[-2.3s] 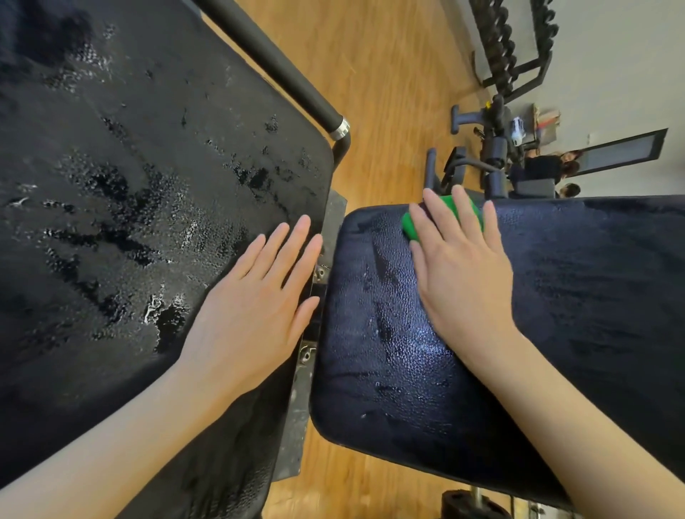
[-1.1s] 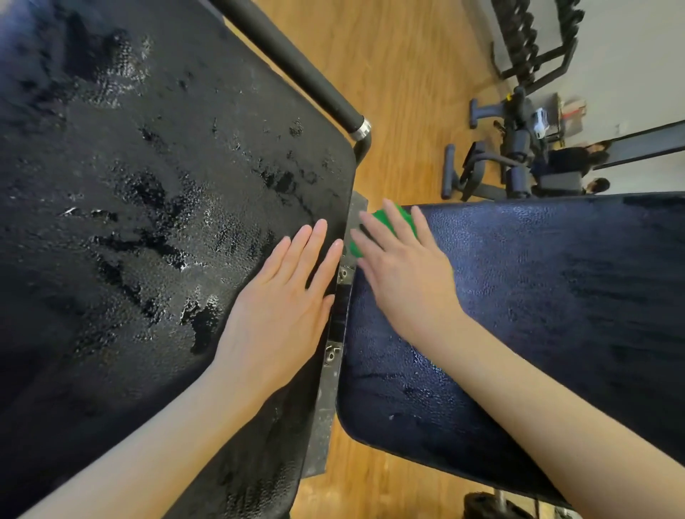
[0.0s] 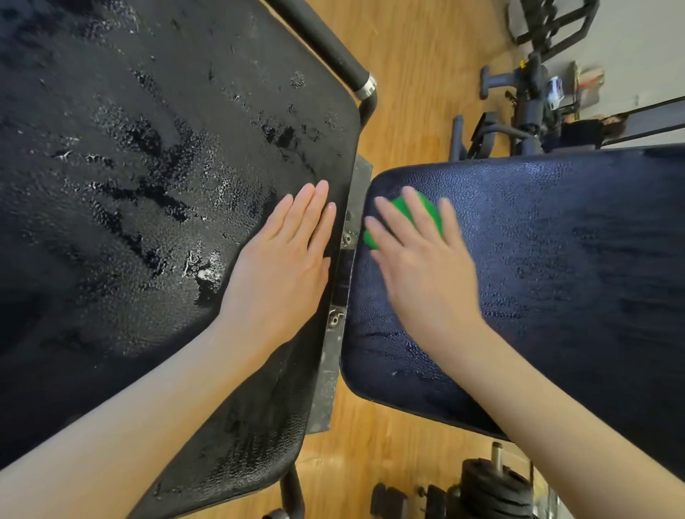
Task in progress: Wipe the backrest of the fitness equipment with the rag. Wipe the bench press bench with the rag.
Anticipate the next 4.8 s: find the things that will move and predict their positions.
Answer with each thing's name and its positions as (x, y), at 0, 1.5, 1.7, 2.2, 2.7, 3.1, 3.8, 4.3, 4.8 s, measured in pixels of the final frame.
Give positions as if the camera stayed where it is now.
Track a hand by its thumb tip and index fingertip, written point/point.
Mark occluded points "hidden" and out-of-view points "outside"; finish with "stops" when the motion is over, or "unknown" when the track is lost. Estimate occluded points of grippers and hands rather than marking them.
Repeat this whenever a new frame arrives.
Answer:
green rag: (402, 223) (384, 264) (420, 278) (412, 291) (374, 308) (367, 324) (370, 348) (468, 390) outside
left hand: (331, 244)/(328, 186) (318, 282)/(311, 218) (319, 282)/(312, 218) (320, 283)/(312, 218) (319, 284)/(312, 221) (318, 295)/(310, 230) (308, 327)/(299, 263) (297, 340)/(292, 277) outside/(440, 447)
right hand: (383, 246)/(382, 220) (366, 299)/(362, 268) (399, 315)/(392, 282) (390, 326)/(387, 290) (363, 345)/(355, 310) (358, 360)/(350, 324) (367, 396)/(353, 352) (485, 447)/(439, 392) outside

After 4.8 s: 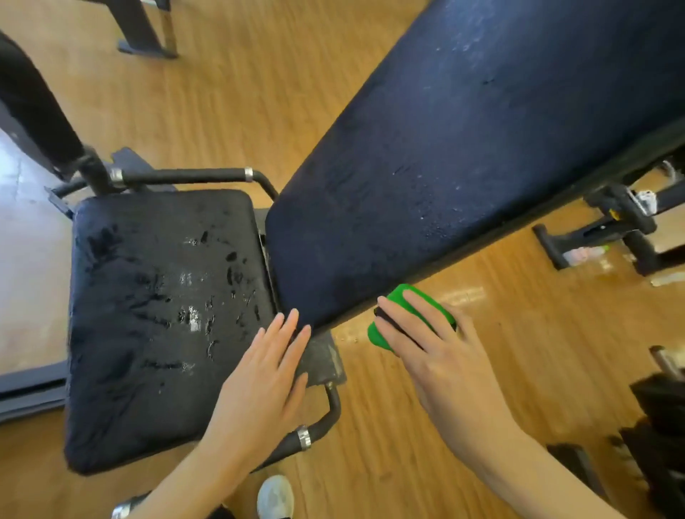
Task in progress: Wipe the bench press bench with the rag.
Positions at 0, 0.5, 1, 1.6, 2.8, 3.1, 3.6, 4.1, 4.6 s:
green rag: (410, 318) (596, 430) outside outside outside outside outside outside outside
left hand: (304, 374)/(303, 333) (510, 437)/(508, 389) outside outside outside outside outside outside outside
right hand: (424, 379)/(387, 321) (583, 452)/(597, 418) outside outside outside outside outside outside outside

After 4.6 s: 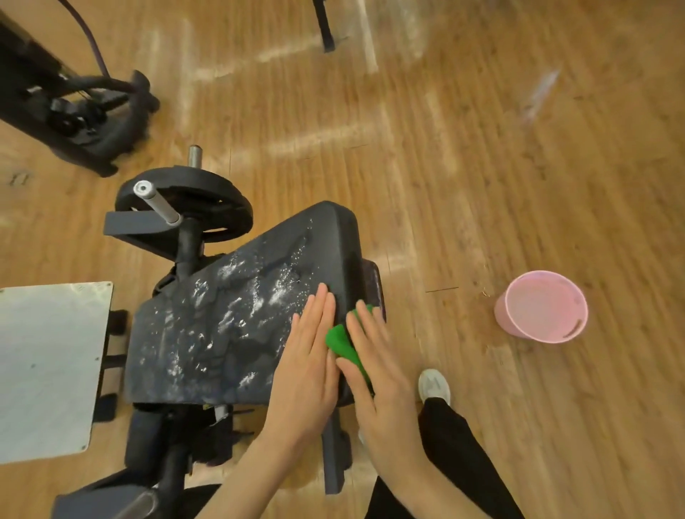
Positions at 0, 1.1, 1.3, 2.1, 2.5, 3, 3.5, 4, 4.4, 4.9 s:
green rag: (349, 341) (350, 275) (340, 217) (332, 206) (342, 250) (350, 311) (357, 377) (340, 325) (334, 348) (324, 362)
left hand: (334, 339)/(334, 295) (329, 298)/(327, 260) (329, 299)/(328, 258) (329, 297)/(325, 260) (327, 301)/(323, 261) (325, 352)/(315, 308) (313, 370)/(301, 326) (315, 371)/(308, 326) (296, 382)/(285, 340) (290, 382)/(280, 341)
right hand: (342, 358)/(349, 311) (347, 288)/(351, 248) (334, 217)/(340, 188) (332, 207)/(333, 183) (332, 260)/(330, 228) (342, 323)/(343, 287) (345, 384)/(352, 344) (336, 332)/(332, 297) (319, 376)/(314, 349) (329, 391)/(301, 373)

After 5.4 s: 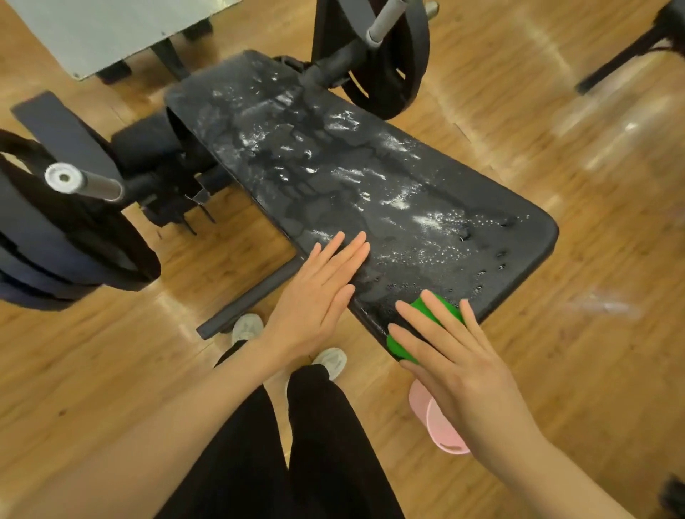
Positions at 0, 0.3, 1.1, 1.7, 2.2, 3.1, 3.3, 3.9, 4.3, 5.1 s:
green rag: (425, 325) (428, 320) (434, 306) (420, 247) (432, 284) (443, 247) (429, 278) (485, 230) (466, 226) (471, 244)
left hand: (352, 279)/(364, 243) (349, 277)/(359, 240) (362, 253)/(369, 214) (364, 250)/(375, 218) (364, 252)/(375, 218) (377, 245)/(400, 221) (376, 245)/(399, 222) (379, 248)/(400, 224) (379, 251)/(398, 227) (375, 250)/(398, 230)
right hand: (403, 352)/(394, 324) (406, 353)/(394, 319) (418, 332)/(409, 299) (401, 260)/(406, 239) (407, 302)/(418, 270) (421, 256)/(435, 231) (406, 289)/(421, 263) (466, 231)/(486, 215) (441, 236)/(456, 214) (450, 264)/(447, 237)

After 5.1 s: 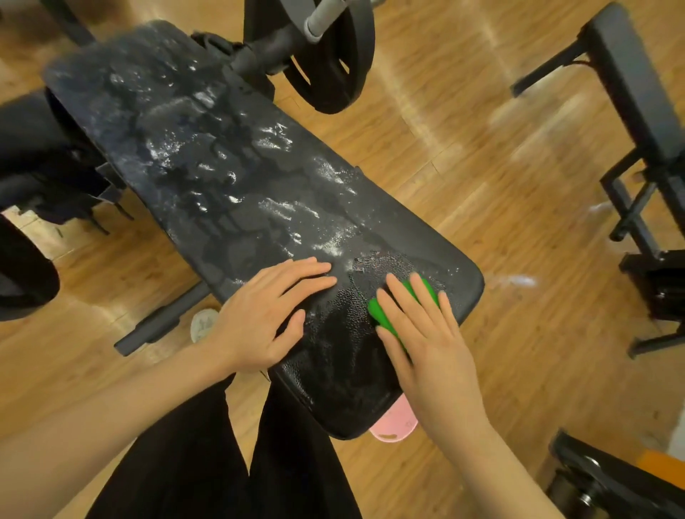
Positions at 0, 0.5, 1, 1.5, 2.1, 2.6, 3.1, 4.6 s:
green rag: (404, 305) (415, 303) (402, 262) (441, 291) (410, 253) (438, 267) (447, 263) (404, 248)
left hand: (305, 307)/(331, 279) (307, 304)/(330, 278) (325, 307)/(335, 280) (350, 309)/(339, 280) stops
right hand: (382, 328)/(381, 293) (392, 315)/(389, 284) (385, 274)/(380, 247) (425, 311)/(413, 278) (396, 265)/(389, 240) (424, 281)/(419, 248) (431, 272)/(428, 243) (391, 269)/(380, 239)

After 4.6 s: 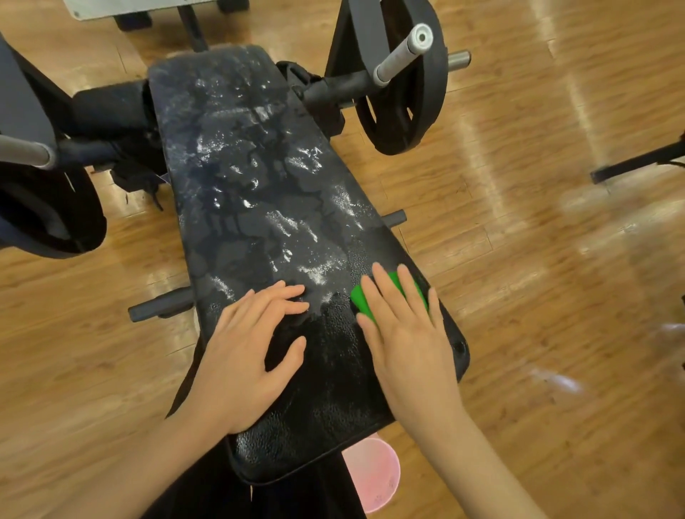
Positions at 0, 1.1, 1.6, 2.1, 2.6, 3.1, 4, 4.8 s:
green rag: (389, 296) (359, 290) (353, 291) (327, 251) (325, 298) (314, 297) (270, 269) (257, 318)
left hand: (303, 338)/(311, 309) (302, 335)/(308, 308) (304, 334)/(308, 305) (301, 335)/(307, 306) (270, 333)/(264, 300) (271, 332)/(266, 304) (252, 381)/(205, 321) (273, 413)/(257, 370)
right hand: (366, 313)/(369, 280) (341, 309)/(344, 277) (334, 308)/(334, 285) (309, 266)/(308, 239) (307, 320)/(308, 287) (293, 312)/(296, 283) (258, 291)/(247, 261) (256, 333)/(231, 301)

